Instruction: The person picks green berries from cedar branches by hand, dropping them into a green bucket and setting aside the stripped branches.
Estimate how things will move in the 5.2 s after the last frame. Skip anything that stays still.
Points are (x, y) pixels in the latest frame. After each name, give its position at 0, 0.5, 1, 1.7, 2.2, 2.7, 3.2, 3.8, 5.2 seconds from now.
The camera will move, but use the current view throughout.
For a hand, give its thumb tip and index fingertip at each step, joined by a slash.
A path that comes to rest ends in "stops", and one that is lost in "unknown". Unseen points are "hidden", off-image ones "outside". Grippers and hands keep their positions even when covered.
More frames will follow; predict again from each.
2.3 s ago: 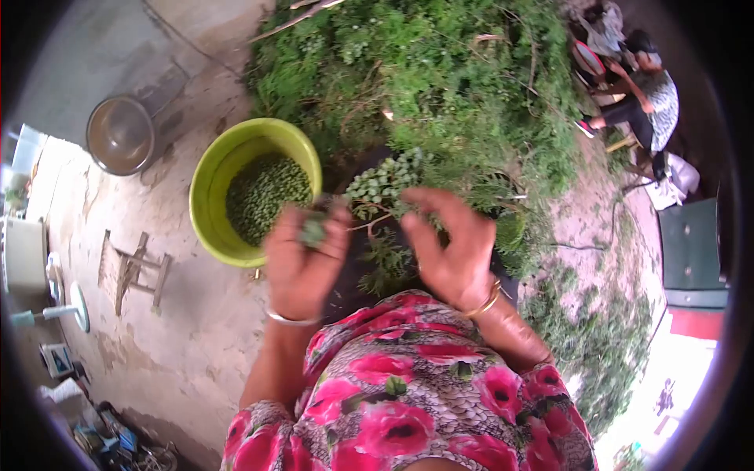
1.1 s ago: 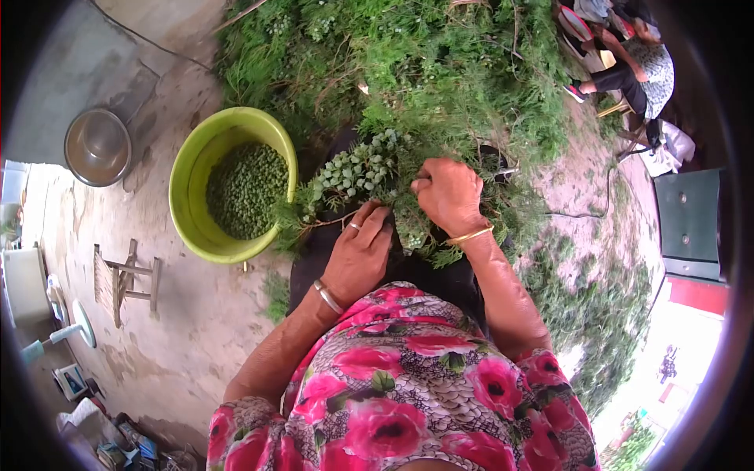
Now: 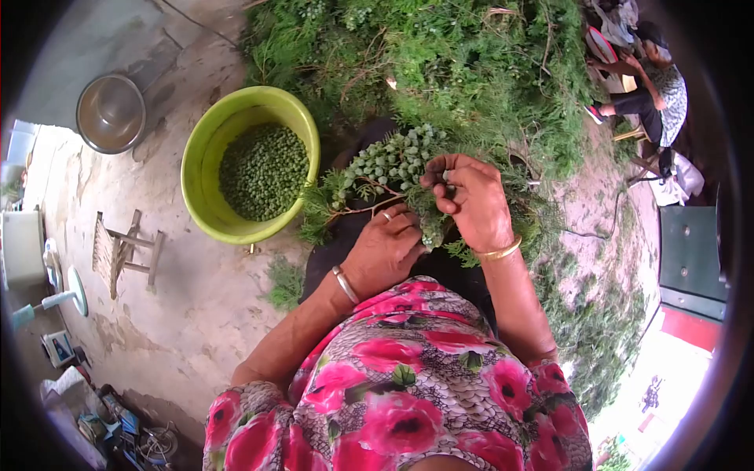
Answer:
cedar branch with green berries: (412, 179) (408, 180) (413, 182) (423, 188) stops
left hand: (417, 246)/(421, 236) (309, 210)/(329, 212) (340, 260)/(330, 230) (359, 247)/(354, 228) (323, 223)/(323, 227) (366, 243)/(352, 240) (361, 242)/(351, 241) (351, 237)/(354, 241) (367, 250)/(369, 243)
right hand: (450, 167)/(434, 173) (372, 213)/(372, 208) (357, 234)/(358, 218) (368, 239)/(374, 234) (368, 240)/(372, 233) (372, 237)/(371, 230) (371, 242)/(371, 233) (372, 243)/(373, 233) (401, 249)/(387, 243)

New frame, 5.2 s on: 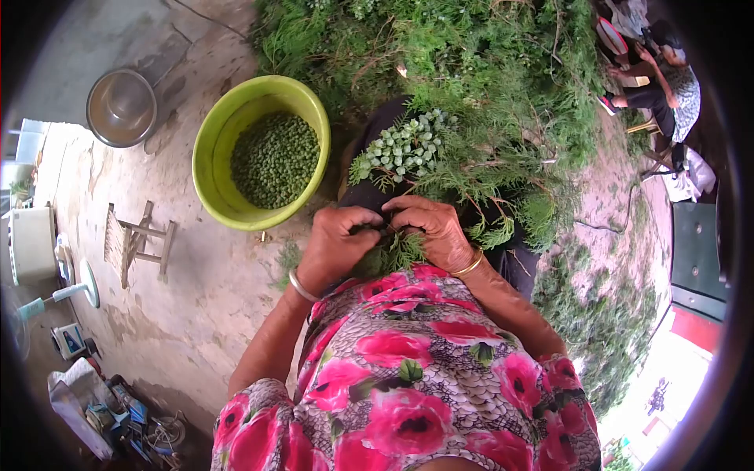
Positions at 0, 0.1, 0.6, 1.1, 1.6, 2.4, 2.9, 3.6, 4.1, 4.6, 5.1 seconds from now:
left hand: (375, 231)/(377, 224) (381, 239)/(383, 230) (245, 185)/(237, 159) (395, 249)/(400, 201) (435, 289)/(452, 266) (417, 306)/(434, 278) (378, 183)/(359, 169) (363, 182)/(360, 177) (321, 188)/(321, 188) (350, 189)/(350, 196) (381, 176)/(370, 170)
right hand: (410, 231)/(395, 224) (409, 231)/(395, 224) (412, 222)/(399, 216) (415, 214)/(400, 201) (419, 195)/(422, 183) (402, 200)/(416, 193) (394, 214)/(418, 192) (395, 215)/(411, 192) (396, 214)/(414, 192) stops

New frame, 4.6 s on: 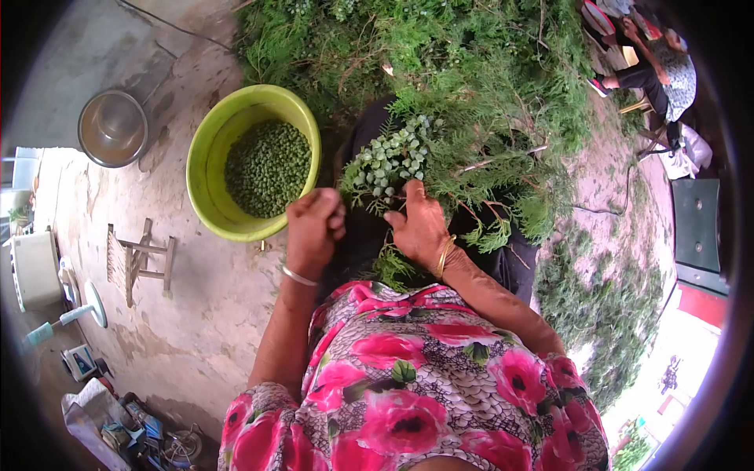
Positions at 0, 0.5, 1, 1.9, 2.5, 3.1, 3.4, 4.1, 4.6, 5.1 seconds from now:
left hand: (339, 196)/(340, 203) (370, 180)/(358, 174) (380, 182)/(362, 177) (380, 187)/(370, 173) (369, 183)/(365, 174) (270, 176)/(258, 162) (382, 209)/(384, 198) (338, 194)/(342, 194) (352, 206)/(348, 201) (362, 199)/(366, 198)
right hand: (391, 215)/(409, 193) (391, 215)/(408, 193) (392, 215)/(408, 193) (389, 215)/(405, 189) (393, 213)/(407, 194) (388, 212)/(403, 192) (395, 207)/(402, 191) (381, 200)/(379, 194) (381, 201)/(379, 195) (384, 203)/(383, 202)

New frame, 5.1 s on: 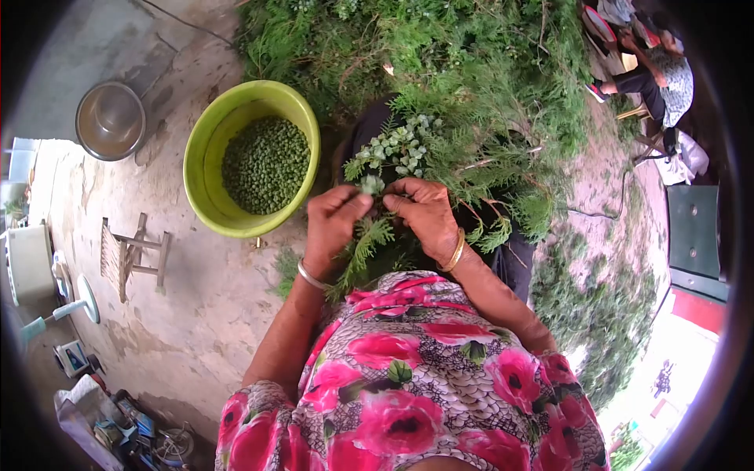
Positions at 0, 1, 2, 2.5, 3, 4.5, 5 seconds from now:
cedar branch with green berries: (428, 171) (428, 172) (430, 171) (428, 167) (434, 167) (412, 161) (418, 161)
left hand: (363, 195)/(367, 194) (336, 170)/(343, 177) (359, 198)/(356, 193) (314, 183)/(305, 148) (391, 229)/(388, 223) (372, 189)/(368, 181) (386, 203)/(377, 179)
right hand: (386, 200)/(384, 199) (386, 202)/(384, 196) (388, 205)/(389, 199) (392, 203)/(389, 189) (430, 191)/(435, 183) (392, 182)/(399, 197) (396, 184)/(402, 190)

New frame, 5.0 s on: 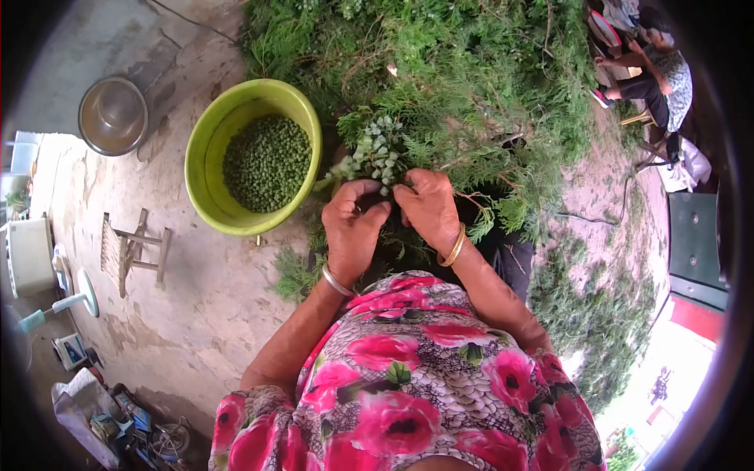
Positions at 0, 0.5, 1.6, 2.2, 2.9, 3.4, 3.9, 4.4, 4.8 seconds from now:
handful of green berries: hidden hidden hidden hidden hidden hidden (327, 198) (372, 192) (383, 204)
left hand: (385, 207)/(377, 182) (399, 183)/(379, 177) (397, 173)/(380, 165) (370, 172)/(371, 166) (367, 181)/(370, 179) (363, 183)/(363, 180) (322, 189)/(318, 190) (371, 207)/(374, 195) (381, 208)/(379, 196)
right hand: (396, 188)/(402, 194) (405, 203)/(404, 199) (398, 203)/(401, 191) (393, 205)/(402, 195) (395, 204)/(403, 195) (396, 204)/(404, 192) (397, 202)/(404, 181) (384, 194)/(389, 181) (400, 198)/(405, 202)

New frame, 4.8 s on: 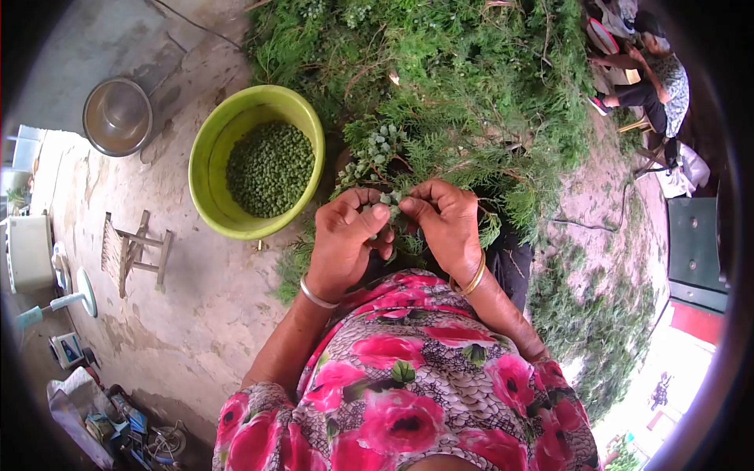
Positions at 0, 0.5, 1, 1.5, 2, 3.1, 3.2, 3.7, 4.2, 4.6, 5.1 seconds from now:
handful of green berries: (386, 206) (388, 213) (395, 221) (406, 231) (416, 248) (412, 217) (416, 219) (421, 233) (426, 236) (441, 239) (427, 230)
left hand: (384, 209)/(383, 198) (397, 208)/(396, 201) (405, 210)/(405, 218) (398, 211)/(408, 211) (426, 232)/(429, 236) (374, 174)/(430, 188) (374, 174)/(434, 190) (404, 195)/(439, 203) (439, 234)/(448, 215) (442, 218)/(453, 225) (421, 196)/(449, 203)
right hand: (403, 201)/(407, 205) (413, 217)/(417, 212) (421, 223)/(428, 216) (442, 223)/(442, 221) (450, 248)/(449, 245) (483, 207)/(485, 198) (475, 212)/(479, 199) (451, 220)/(449, 207) (454, 219)/(451, 210) (478, 204)/(468, 205) (464, 209)/(461, 189)

